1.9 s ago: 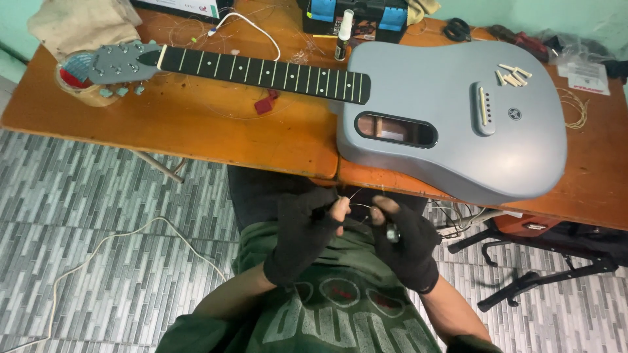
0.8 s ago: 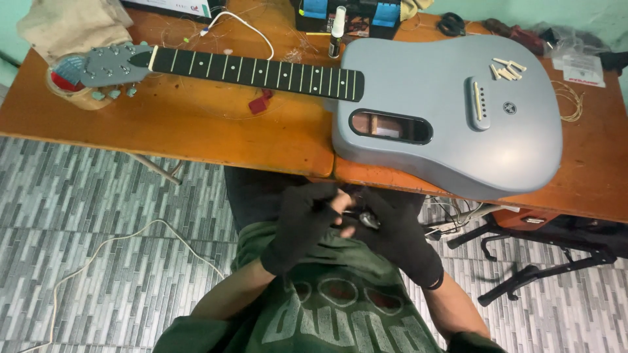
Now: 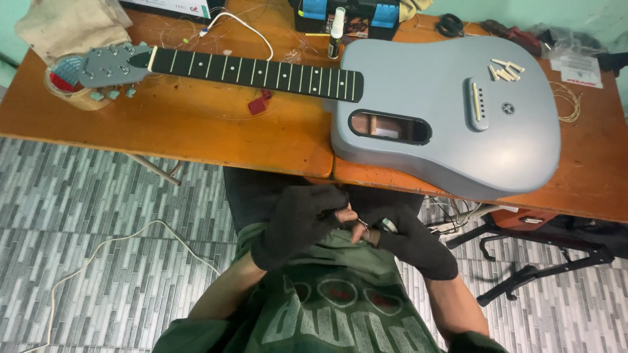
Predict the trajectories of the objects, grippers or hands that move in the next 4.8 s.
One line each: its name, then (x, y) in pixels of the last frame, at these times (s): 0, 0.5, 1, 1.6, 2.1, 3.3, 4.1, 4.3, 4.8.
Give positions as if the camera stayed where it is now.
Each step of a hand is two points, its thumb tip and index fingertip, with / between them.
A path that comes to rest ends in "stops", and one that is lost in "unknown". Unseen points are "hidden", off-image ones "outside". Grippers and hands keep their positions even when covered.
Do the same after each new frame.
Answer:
thin metal guitar string: (361, 221) (367, 213) (378, 211) (353, 212) (356, 212) (357, 204) (362, 200) (362, 205) (360, 210)
left hand: (355, 211)/(352, 211) (360, 203)/(358, 225) (371, 223)/(369, 230) (351, 205)/(346, 213) (357, 207)/(355, 203) (348, 212)/(353, 196) (357, 196)/(358, 210) (356, 204)/(359, 216) (357, 214)/(365, 215)
right hand: (352, 225)/(351, 233) (368, 204)/(378, 184) (382, 187)/(376, 196) (353, 220)/(351, 201) (347, 243)/(344, 202) (360, 209)/(357, 204) (363, 207)/(363, 200) (366, 205)/(363, 205) (367, 210)/(362, 208)

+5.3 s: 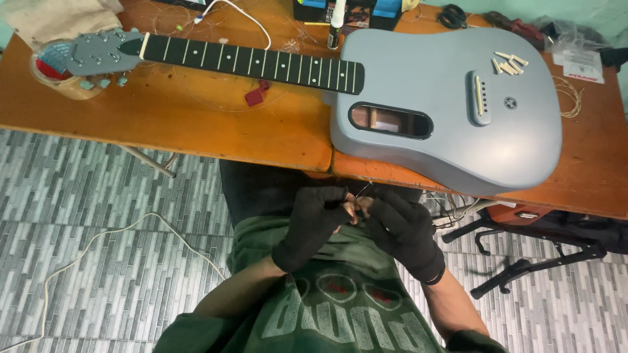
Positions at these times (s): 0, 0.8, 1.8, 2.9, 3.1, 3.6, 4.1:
left hand: (359, 207)/(363, 204) (360, 204)/(362, 198) (358, 203)/(363, 206) (360, 207)/(360, 210) (366, 208)/(356, 223) (359, 212)/(356, 222) (365, 212)/(362, 218)
right hand: (368, 207)/(362, 202) (363, 204)/(362, 203) (365, 202)/(367, 198) (373, 209)/(367, 201) (374, 213)/(364, 201) (374, 221)/(362, 208) (369, 205)/(367, 204)

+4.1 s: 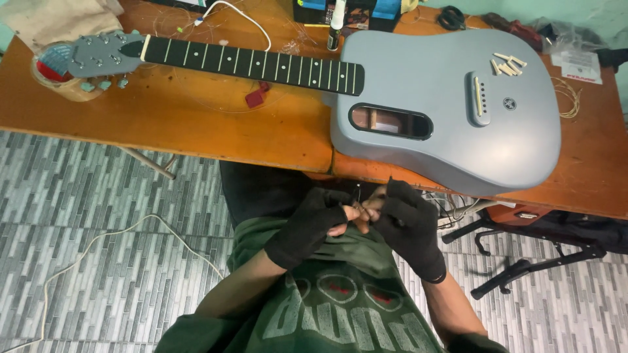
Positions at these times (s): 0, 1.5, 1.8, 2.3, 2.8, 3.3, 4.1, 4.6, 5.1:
thin metal guitar string: (359, 204) (364, 197) (370, 202) (368, 199) (375, 203) (370, 198) (368, 197) (368, 201) (365, 202)
left hand: (364, 212)/(362, 218) (357, 199)/(358, 197) (363, 205)/(365, 201) (371, 207)/(371, 203) (368, 218)/(366, 214) (368, 205)/(366, 202) (367, 205)/(362, 201) (366, 208)/(362, 207) (365, 202)/(363, 202)
right hand: (369, 205)/(367, 204) (378, 201)/(383, 195) (374, 198)/(365, 205) (364, 203)/(363, 213) (368, 211)/(366, 211) (371, 196)/(373, 196) (367, 195)/(370, 198) (368, 203)/(377, 204) (371, 203)/(380, 208)

